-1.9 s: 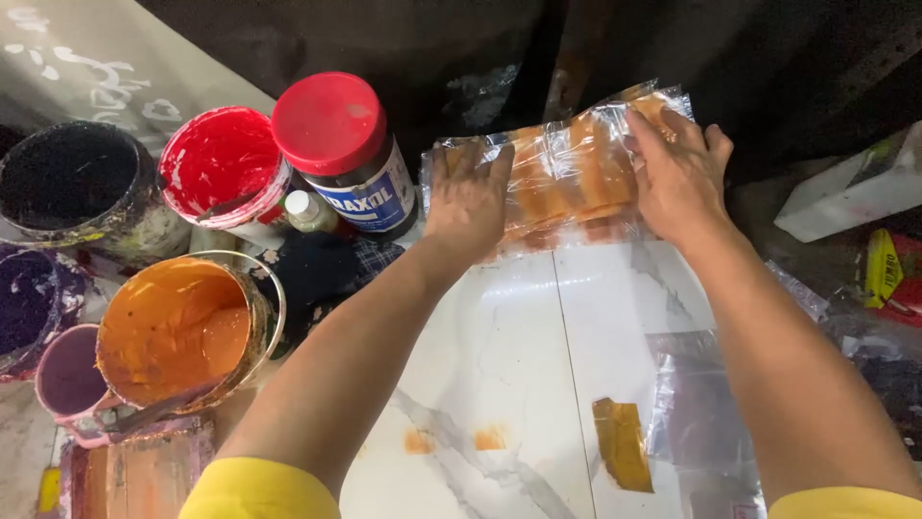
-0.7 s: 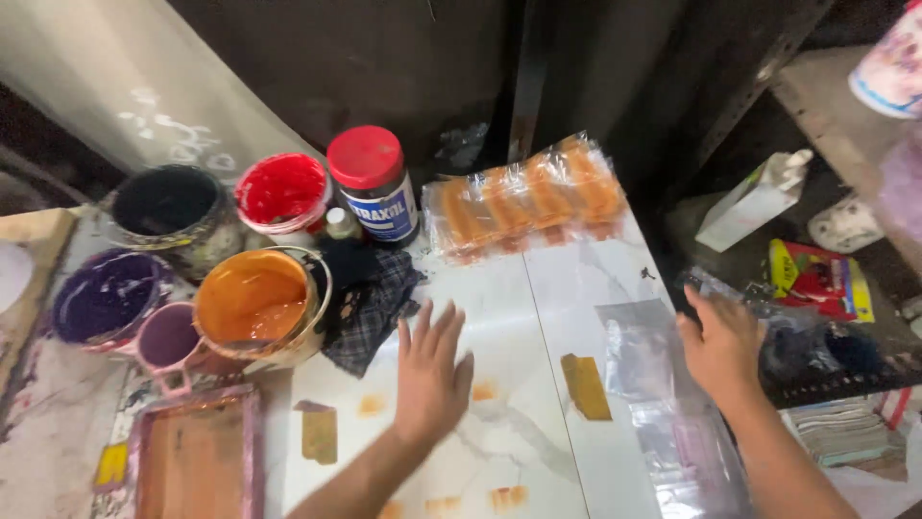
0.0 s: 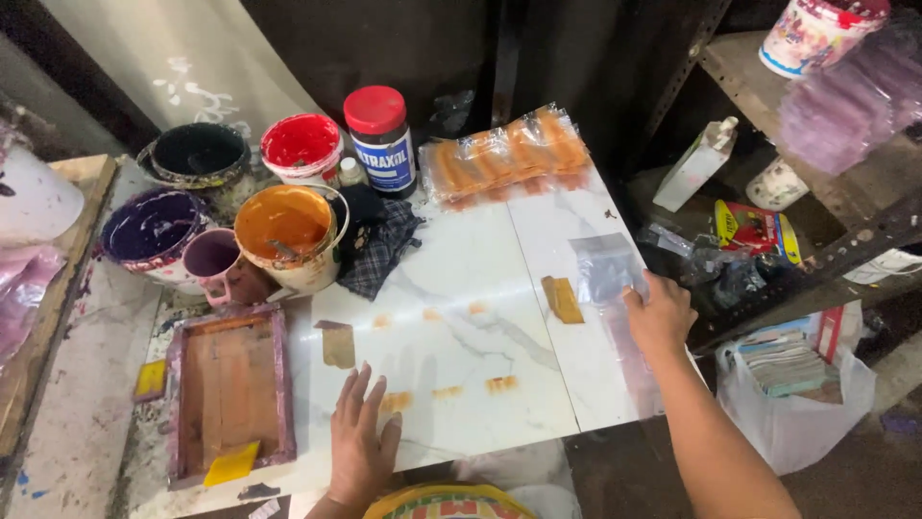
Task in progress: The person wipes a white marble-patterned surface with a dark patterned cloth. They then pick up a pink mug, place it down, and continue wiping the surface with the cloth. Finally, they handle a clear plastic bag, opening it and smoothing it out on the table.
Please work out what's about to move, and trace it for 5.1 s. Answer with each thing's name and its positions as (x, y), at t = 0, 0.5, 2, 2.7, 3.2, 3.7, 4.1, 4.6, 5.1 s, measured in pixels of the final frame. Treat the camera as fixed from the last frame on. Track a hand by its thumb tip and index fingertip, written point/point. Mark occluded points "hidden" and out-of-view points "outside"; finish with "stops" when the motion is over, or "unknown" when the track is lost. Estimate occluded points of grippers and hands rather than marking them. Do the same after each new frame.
black floral cloth: (360, 213) (360, 213) (442, 312) (507, 309) (505, 333) (436, 310) (438, 380) (398, 326) (469, 267)
left hand: (389, 419)/(383, 383) (388, 420)/(369, 383) (397, 381)/(373, 348) (370, 289)/(352, 276) (401, 278)/(379, 262) (353, 400)/(338, 370) (355, 402)/(333, 367) (356, 395)/(338, 361) (360, 395)/(344, 362)
right hand: (631, 289)/(644, 275) (616, 294)/(636, 271) (490, 374)/(498, 339) (548, 331)/(553, 307) (484, 348)/(499, 314) (410, 317)/(426, 287) (419, 408)/(417, 367) (371, 338)/(374, 310) (437, 271)/(453, 247)

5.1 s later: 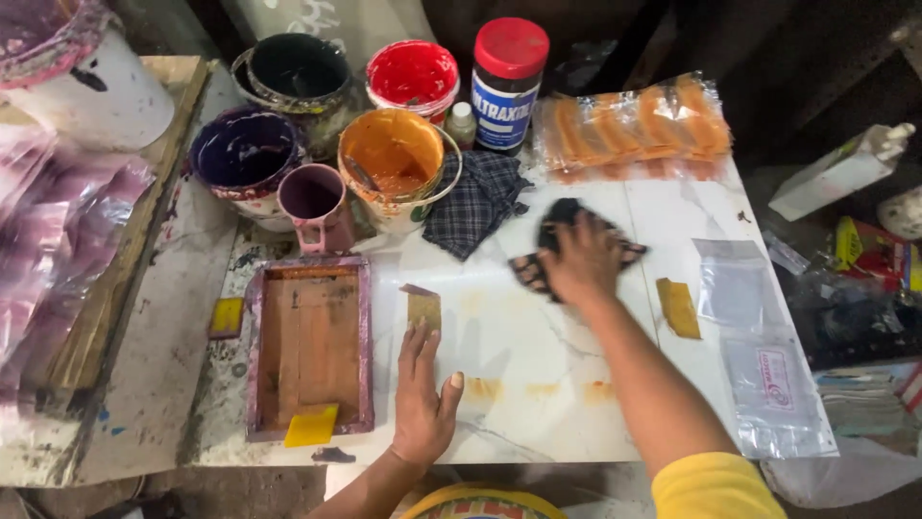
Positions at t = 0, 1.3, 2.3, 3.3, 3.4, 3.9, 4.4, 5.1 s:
black floral cloth: (576, 251) (650, 394) (616, 352) (537, 309) (506, 298) (533, 401) (603, 296) (529, 389)
left hand: (454, 376)/(436, 334) (449, 389)/(425, 337) (435, 398)/(419, 336) (430, 403)/(412, 335) (434, 399)/(415, 334) (439, 395)/(430, 339) (460, 387)/(457, 347) (463, 386)/(452, 344)
right hand: (540, 248)/(558, 223) (611, 393)/(639, 361) (579, 352)/(602, 322) (509, 316)/(517, 288) (478, 306)/(484, 276) (498, 427)/(504, 383) (570, 290)/(591, 263) (498, 401)/(505, 369)

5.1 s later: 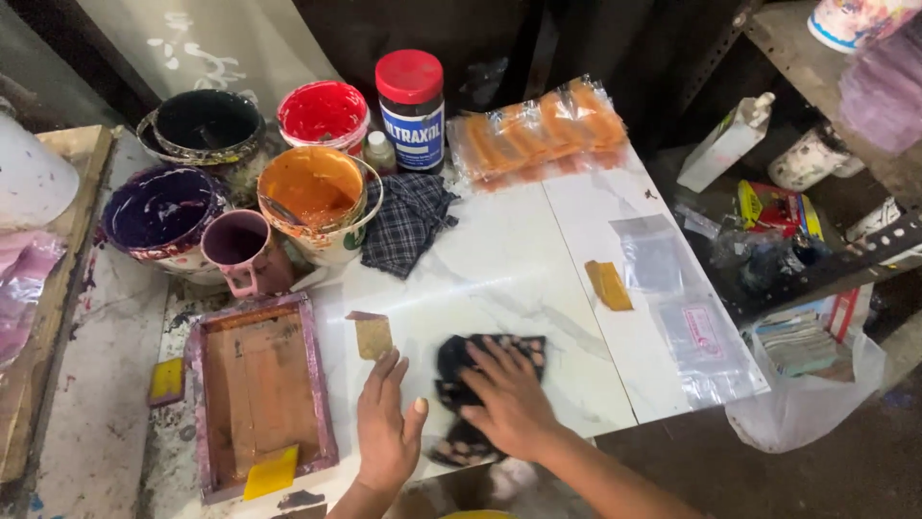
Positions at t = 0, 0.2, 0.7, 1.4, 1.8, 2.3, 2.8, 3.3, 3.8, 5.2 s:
black floral cloth: (487, 389) (550, 335) (436, 301) (590, 368) (432, 392) (408, 398) (437, 316) (541, 373) (567, 324) (485, 399)
left hand: (420, 400)/(404, 363) (420, 404)/(407, 365) (402, 396)/(380, 354) (403, 411)/(382, 361) (468, 442)/(431, 376) (458, 416)/(404, 370) (488, 328)/(435, 292) (538, 367)/(545, 341) (501, 375)/(465, 326) (469, 427)/(438, 348)
right hand: (459, 407)/(462, 376) (521, 342)/(527, 311) (403, 315)/(412, 282) (556, 374)/(571, 340) (439, 394)/(420, 356) (501, 415)/(479, 397) (537, 417)/(517, 402) (529, 366)/(528, 324) (532, 333)/(560, 296) (452, 449)/(441, 394)

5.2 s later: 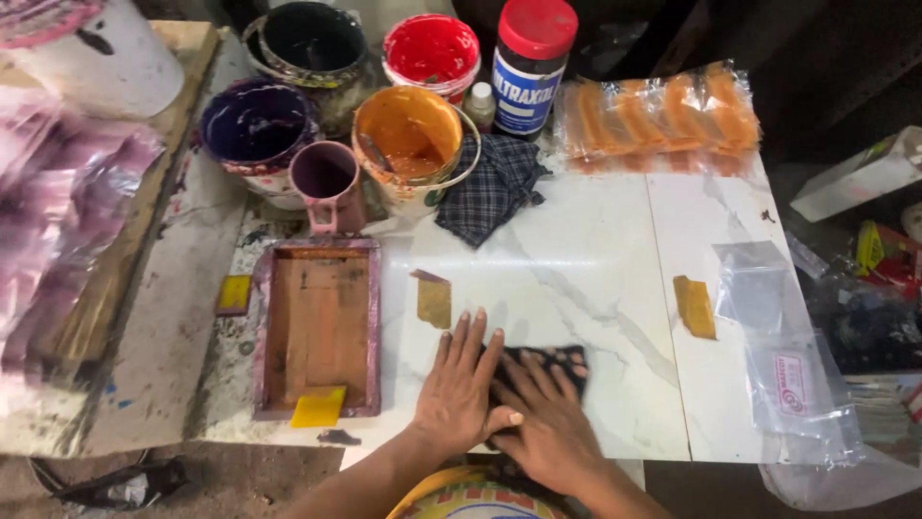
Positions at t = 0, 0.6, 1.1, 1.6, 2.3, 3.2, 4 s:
black floral cloth: (536, 392) (544, 303) (566, 380) (622, 369) (624, 365) (666, 377) (666, 377)
pink mug: (329, 185) (329, 185) (329, 185) (332, 187) (300, 185) (488, 322) (498, 333)
left hand: (519, 420)/(499, 329) (461, 405)/(437, 337) (467, 386)/(438, 337) (336, 210)/(333, 222) (290, 224)/(303, 232) (479, 390)/(453, 392) (493, 405)/(463, 418)
right hand: (490, 430)/(490, 373) (512, 297)/(513, 265) (529, 389)/(532, 344) (596, 364)/(601, 337) (613, 359)/(613, 343) (538, 432)/(537, 375) (506, 403)/(510, 381)

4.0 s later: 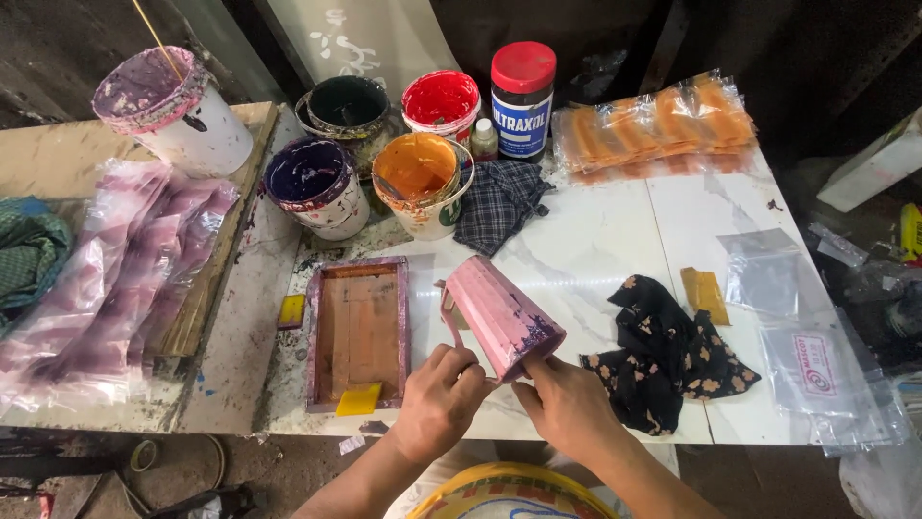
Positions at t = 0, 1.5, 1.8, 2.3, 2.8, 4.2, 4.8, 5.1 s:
pink mug: (501, 317) (341, 204) (351, 210) (356, 214) (359, 215) stops
pink-edged wooden printing screen: (359, 334) (359, 334) (359, 334) (359, 334) (359, 334) (359, 334) (360, 344) (336, 362)
yellow squeegee: (359, 399) (359, 399) (359, 399) (359, 399) (359, 399) (359, 399) (359, 399) (324, 432)
left hand: (495, 372)/(470, 384) (355, 237)/(335, 256) (359, 231)/(347, 250) (367, 235)/(355, 252) (363, 234)/(354, 249) (334, 251)/(332, 257) (316, 363)/(316, 371) (286, 382)/(293, 379)
right hand: (518, 384)/(520, 365) (604, 357)/(599, 356) (610, 357)/(617, 390) (628, 343)/(614, 350) (620, 353)/(610, 361) (637, 351)/(630, 354) stops

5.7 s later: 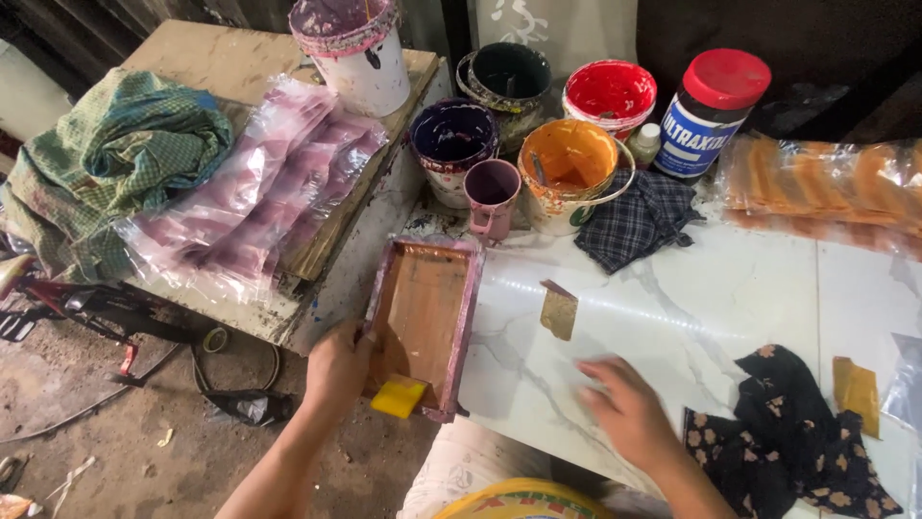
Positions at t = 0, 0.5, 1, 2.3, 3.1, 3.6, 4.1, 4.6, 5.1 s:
black floral cloth: (785, 437) (785, 437) (785, 437) (785, 437) (785, 437) (778, 448) (768, 375) (668, 278) (645, 311)
pink-edged wooden printing screen: (419, 326) (396, 341) (413, 338) (421, 316) stops
yellow squeegee: (399, 395) (372, 419) (390, 412) (396, 378) stops
left hand: (367, 335)/(365, 339) (338, 353)/(340, 348) (353, 352)/(349, 344) (527, 358)/(516, 324) (641, 280)/(634, 237) (609, 256)/(619, 248) (624, 288)/(620, 248) (660, 260)/(674, 285) (648, 293)/(646, 322)
right hand: (584, 392)/(578, 367) (411, 274)/(441, 215) (452, 264)/(441, 262) (692, 401)/(679, 435) (740, 426)/(751, 412) (758, 441)/(765, 424) (816, 385)/(826, 363) (683, 279)/(676, 282) (635, 350)/(643, 334)

